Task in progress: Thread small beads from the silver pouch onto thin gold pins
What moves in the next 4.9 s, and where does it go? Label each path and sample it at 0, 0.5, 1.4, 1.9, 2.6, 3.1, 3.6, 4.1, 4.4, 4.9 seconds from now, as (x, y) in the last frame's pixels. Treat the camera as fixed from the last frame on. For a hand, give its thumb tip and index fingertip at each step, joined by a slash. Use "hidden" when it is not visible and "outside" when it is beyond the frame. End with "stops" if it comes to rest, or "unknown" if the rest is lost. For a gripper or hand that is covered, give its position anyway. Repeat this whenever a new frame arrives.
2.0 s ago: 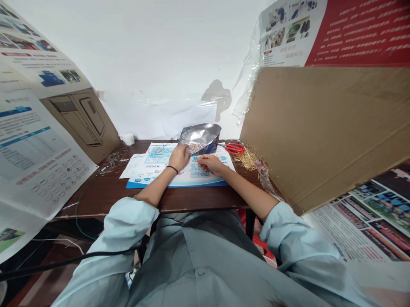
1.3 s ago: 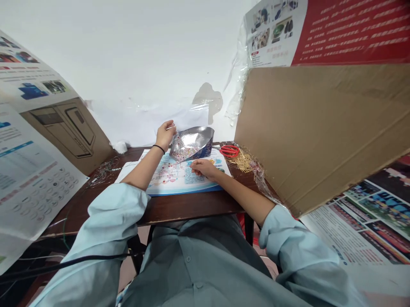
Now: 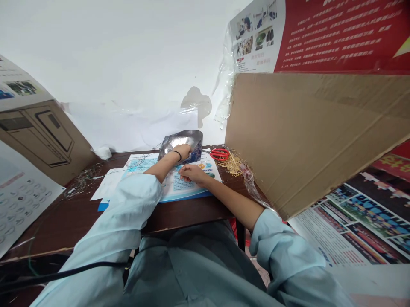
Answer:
thin gold pin: (179, 172) (188, 161) (183, 167) stops
left hand: (188, 158)/(188, 158) (187, 148)/(186, 152) (182, 166)/(179, 166) stops
right hand: (177, 174)/(180, 175) (188, 162)/(188, 164) (182, 168)/(182, 170) (186, 166)/(187, 170) stops

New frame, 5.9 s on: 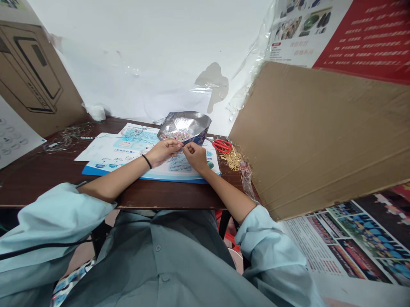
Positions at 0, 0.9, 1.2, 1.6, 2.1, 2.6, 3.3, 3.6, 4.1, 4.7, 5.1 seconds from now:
left hand: (186, 147)/(181, 147) (185, 148)/(181, 145) (186, 148)/(181, 145) (186, 149)/(181, 146) (186, 146)/(181, 149) (185, 146)/(180, 148) (187, 148)/(181, 151) (186, 146)/(178, 150) (185, 147)/(179, 150) (181, 144)/(177, 147) (160, 130)/(158, 130)
right hand: (185, 148)/(186, 152) (184, 148)/(187, 153) (186, 148)/(188, 153) (186, 148)/(187, 153) (183, 148)/(185, 152) (182, 148)/(183, 151) (182, 147)/(183, 150) (180, 149)/(179, 148) (182, 148)/(179, 147) (184, 147)/(184, 148) (198, 141)/(199, 142)

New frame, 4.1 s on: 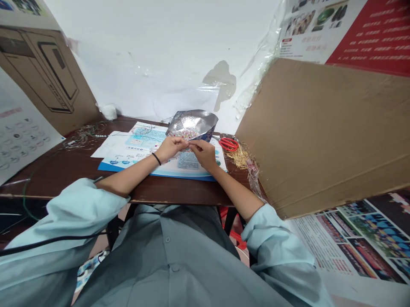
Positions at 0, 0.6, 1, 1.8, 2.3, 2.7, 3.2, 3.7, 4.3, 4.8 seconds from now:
left hand: (193, 145)/(187, 148) (189, 142)/(185, 146) (168, 128)/(166, 128) (132, 118)/(130, 113) (125, 117)/(122, 117) (145, 109)/(138, 116) (188, 146)/(184, 150) (184, 145)/(181, 149) (179, 139)/(178, 143) (177, 136)/(177, 140)
right hand: (189, 146)/(186, 146) (192, 145)/(191, 146) (205, 139)/(206, 140) (207, 139)/(208, 140) (202, 145)/(203, 146) (203, 151)/(200, 155) (183, 149)/(185, 150) (189, 150)/(189, 153) (189, 150)/(188, 153) (192, 148)/(191, 150)

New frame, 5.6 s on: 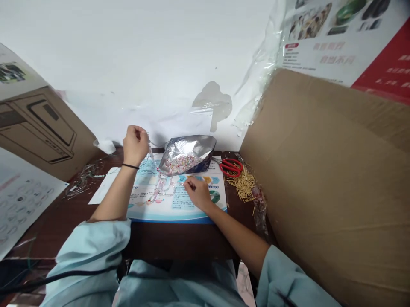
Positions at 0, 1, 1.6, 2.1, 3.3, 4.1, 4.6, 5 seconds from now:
thin gold pin: (184, 183) (185, 180) (187, 177) stops
left hand: (143, 134)/(143, 133) (181, 161)/(185, 162) (184, 154)/(188, 155) (178, 165)/(179, 164) (184, 171)/(185, 176) (189, 175)/(187, 176) stops
right hand: (184, 184)/(183, 187) (184, 182)/(184, 186) (188, 178)/(187, 181) (189, 175)/(189, 176) (191, 176)/(191, 176) (191, 176)/(191, 179) stops

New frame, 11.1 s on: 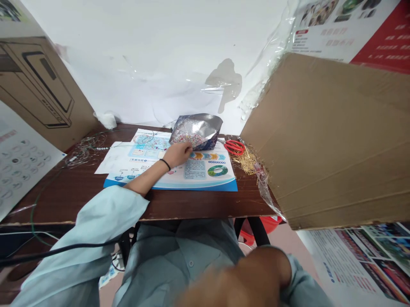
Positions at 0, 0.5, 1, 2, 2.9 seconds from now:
left hand: (190, 149)/(191, 153) (207, 135)/(205, 137) (202, 125)/(202, 129) (186, 146)/(188, 149) (191, 142)/(193, 144)

